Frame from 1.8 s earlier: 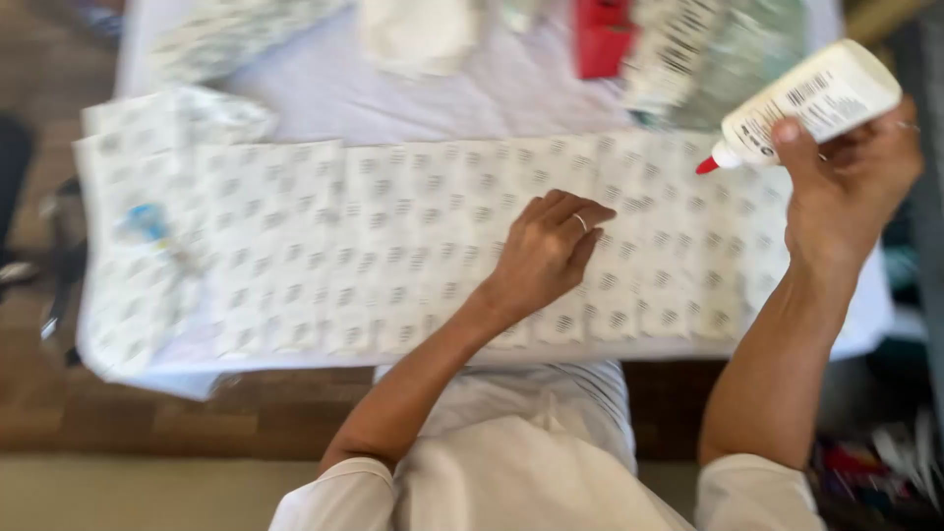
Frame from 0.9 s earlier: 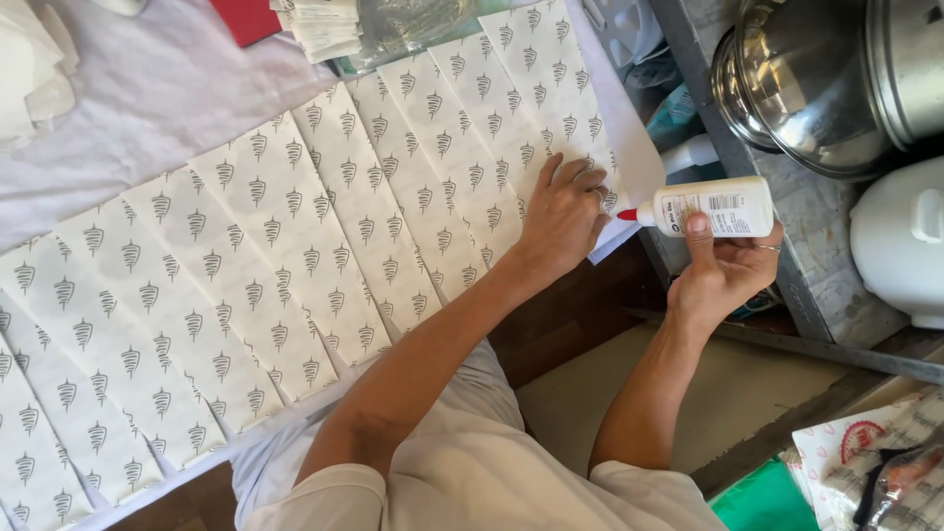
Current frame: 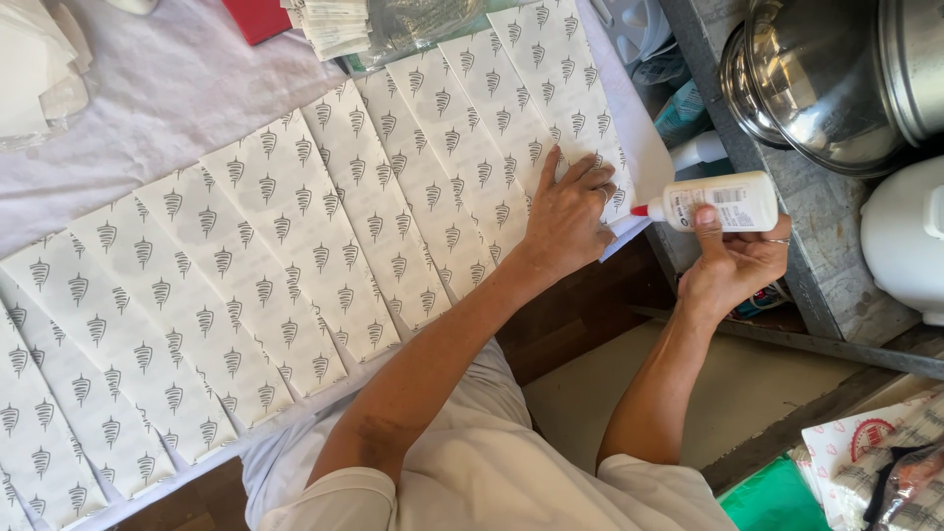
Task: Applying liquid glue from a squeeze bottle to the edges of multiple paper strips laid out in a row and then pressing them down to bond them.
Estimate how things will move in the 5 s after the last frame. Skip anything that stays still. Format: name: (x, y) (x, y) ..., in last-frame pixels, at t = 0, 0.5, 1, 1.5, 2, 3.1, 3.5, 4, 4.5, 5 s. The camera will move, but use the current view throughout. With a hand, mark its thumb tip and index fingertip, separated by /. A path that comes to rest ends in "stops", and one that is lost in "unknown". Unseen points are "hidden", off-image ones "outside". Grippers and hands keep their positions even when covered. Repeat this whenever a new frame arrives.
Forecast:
white glue bottle with red tip: (715, 204) (730, 207) (699, 207) (690, 211) (684, 210) (637, 238) (639, 239) (661, 234) (657, 234) (686, 239)
left hand: (607, 234)/(609, 190) (622, 230)/(608, 190) (607, 205)/(610, 190) (589, 209)/(609, 190) (591, 203)/(610, 185) (564, 261)/(567, 226) (565, 261)/(567, 224) (564, 235)/(566, 224) (546, 231)/(565, 222) (516, 224)/(537, 221)
right hand: (703, 206)/(737, 211) (720, 206)/(753, 218) (688, 211)/(719, 219) (679, 216)/(710, 221) (676, 216)/(705, 222) (627, 251)/(661, 242) (629, 248)/(663, 245) (651, 240)/(684, 242) (647, 241)/(677, 244) (681, 246)/(714, 245)

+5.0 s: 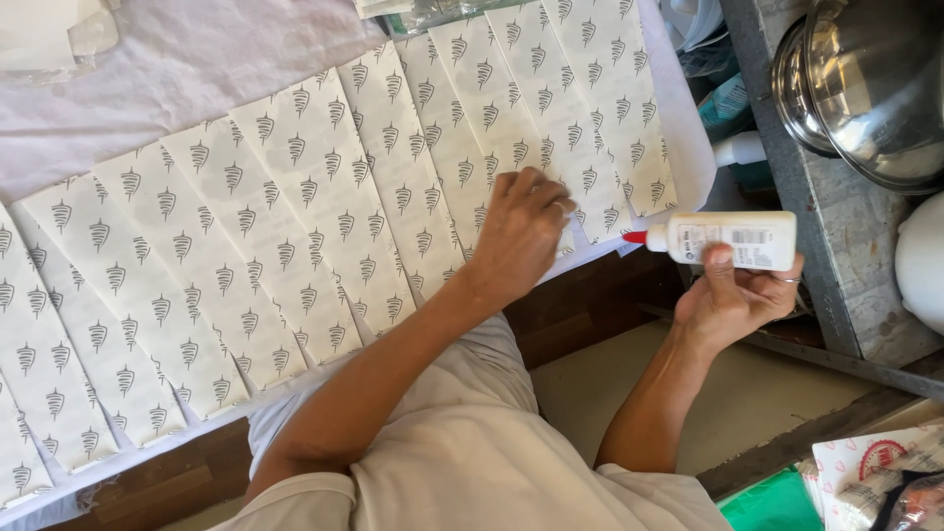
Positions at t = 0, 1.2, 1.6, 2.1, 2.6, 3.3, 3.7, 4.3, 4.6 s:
white glue bottle with red tip: (724, 239) (626, 244) (620, 244) (620, 244) (650, 251) (561, 262) (549, 265) (562, 262) (602, 252)
left hand: (548, 208)/(570, 207) (549, 272)/(541, 233) (536, 247)/(539, 231) (528, 239)/(540, 232) (509, 236)/(524, 236) (502, 298)/(500, 260) (501, 297)/(497, 264) (490, 266)/(501, 260) (484, 266)/(501, 263)
right hand: (718, 246)/(754, 248) (617, 254)/(652, 245) (615, 253)/(647, 243) (619, 251)/(648, 240) (646, 263)/(678, 260) (554, 278)/(584, 256) (541, 281)/(572, 257) (556, 276)/(588, 257) (595, 264)/(626, 247)

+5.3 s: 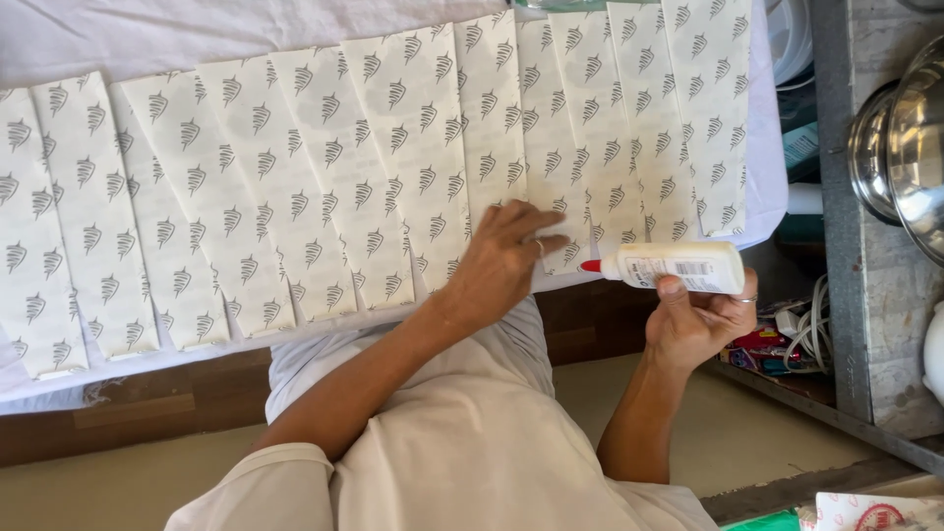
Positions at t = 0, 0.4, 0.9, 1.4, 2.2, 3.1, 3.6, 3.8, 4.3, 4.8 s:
white glue bottle with red tip: (674, 267) (601, 260) (599, 260) (613, 258) (584, 258) (577, 253) (498, 272) (536, 265) (523, 269) (503, 272)
left hand: (541, 240)/(561, 243) (499, 283)/(502, 255) (501, 294)/(503, 253) (504, 280)/(501, 254) (488, 254)/(500, 255) (438, 282)/(434, 272) (440, 312)/(434, 272) (440, 315)/(432, 274) (447, 304)/(434, 272) (432, 282)/(433, 271)
right hand: (670, 274)/(705, 266) (599, 270)/(630, 256) (597, 272)/(626, 257) (609, 271)/(642, 256) (580, 272)/(611, 254) (575, 264)/(607, 245) (493, 291)/(523, 261) (533, 281)/(562, 255) (520, 285)/(551, 259) (498, 285)/(527, 262)

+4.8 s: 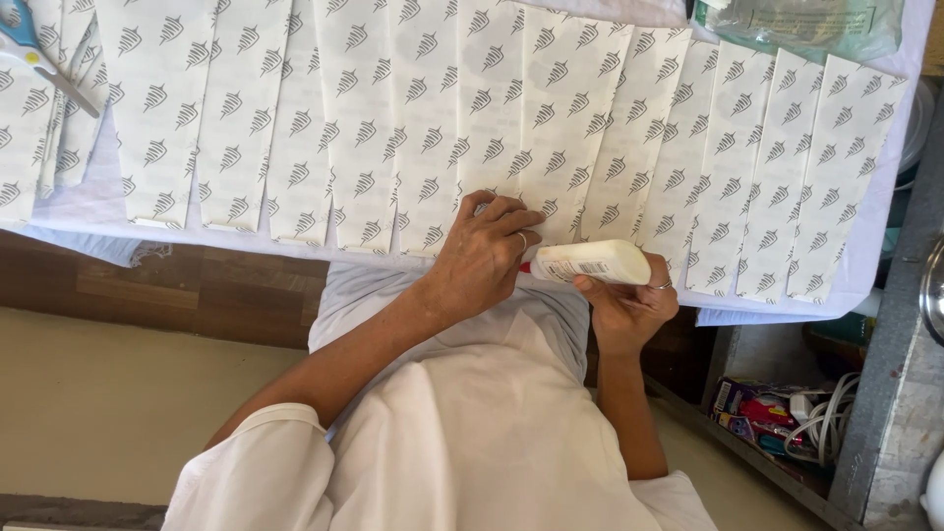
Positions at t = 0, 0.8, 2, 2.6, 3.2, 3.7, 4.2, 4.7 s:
white glue bottle with red tip: (590, 264) (649, 273) (581, 255) (584, 252) (581, 251) (563, 244) (529, 226) (477, 228)
left hand: (529, 251)/(535, 240) (525, 245)/(532, 243) (469, 279)/(472, 234) (474, 259)/(473, 230) (464, 233)/(472, 232) (461, 236)/(471, 235) (415, 249)/(410, 235) (409, 269)/(406, 234)
right hand: (582, 274)/(617, 261) (644, 284)/(682, 272) (574, 266)/(609, 248) (579, 264)/(614, 245) (575, 262)/(608, 246) (556, 260)/(592, 239) (522, 242)/(555, 220) (472, 243)/(502, 214)

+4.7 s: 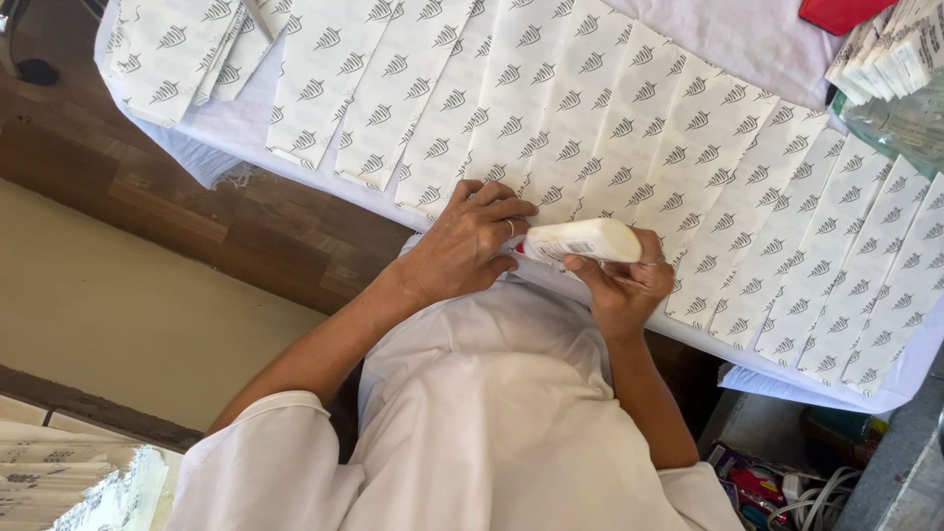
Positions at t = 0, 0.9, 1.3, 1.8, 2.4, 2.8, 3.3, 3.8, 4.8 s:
white glue bottle with red tip: (583, 243) (619, 257) (602, 250) (589, 243) (565, 224) (520, 207) (514, 205) (541, 220) (574, 221)
left hand: (513, 265)/(524, 232) (524, 248)/(527, 230) (518, 232)/(524, 234) (516, 228)/(526, 232) (464, 226)/(466, 213) (456, 247)/(462, 213) (457, 247)/(460, 212) (466, 230)/(466, 211) (435, 210)/(463, 213)
right hand: (574, 256)/(611, 237) (610, 270)/(648, 255) (596, 266)/(632, 248) (579, 254)/(615, 239) (559, 240)/(594, 222) (516, 227)/(544, 203) (509, 225)/(539, 200) (535, 246)/(568, 224) (571, 237)/(605, 217)

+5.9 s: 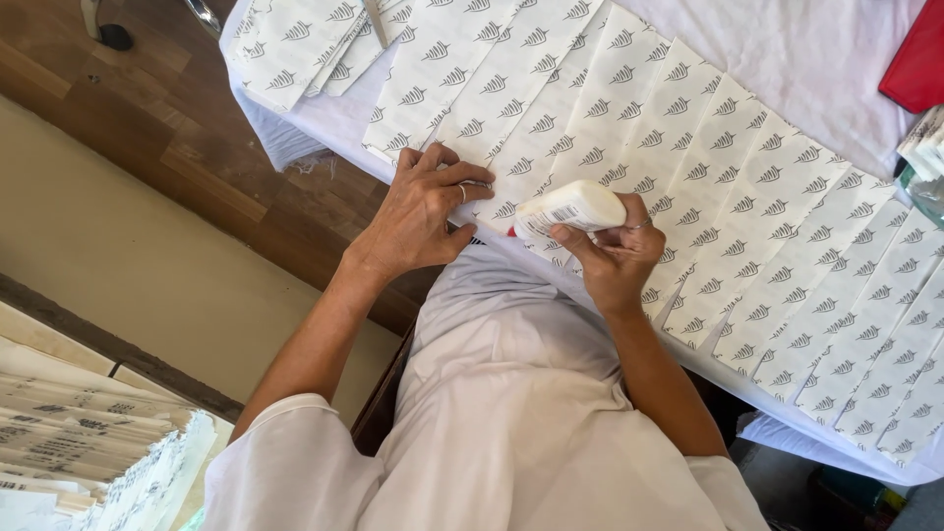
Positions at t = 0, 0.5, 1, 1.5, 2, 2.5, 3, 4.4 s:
white glue bottle with red tip: (568, 211) (569, 207) (555, 206) (535, 192) (540, 173) (474, 150) (468, 146) (503, 164)
left hand: (467, 231)/(487, 201) (483, 221)/(487, 200) (480, 220)/(485, 203) (466, 201)/(482, 205) (433, 173)/(431, 168) (418, 198)/(428, 167) (415, 200)/(422, 172) (417, 172)/(431, 164)
right hand: (569, 237)/(597, 215) (567, 234)/(597, 208) (560, 229)/(588, 206) (530, 216)/(560, 191) (538, 200)/(569, 176) (474, 175)/(505, 150) (464, 170)/(490, 145) (496, 189)/(526, 164)

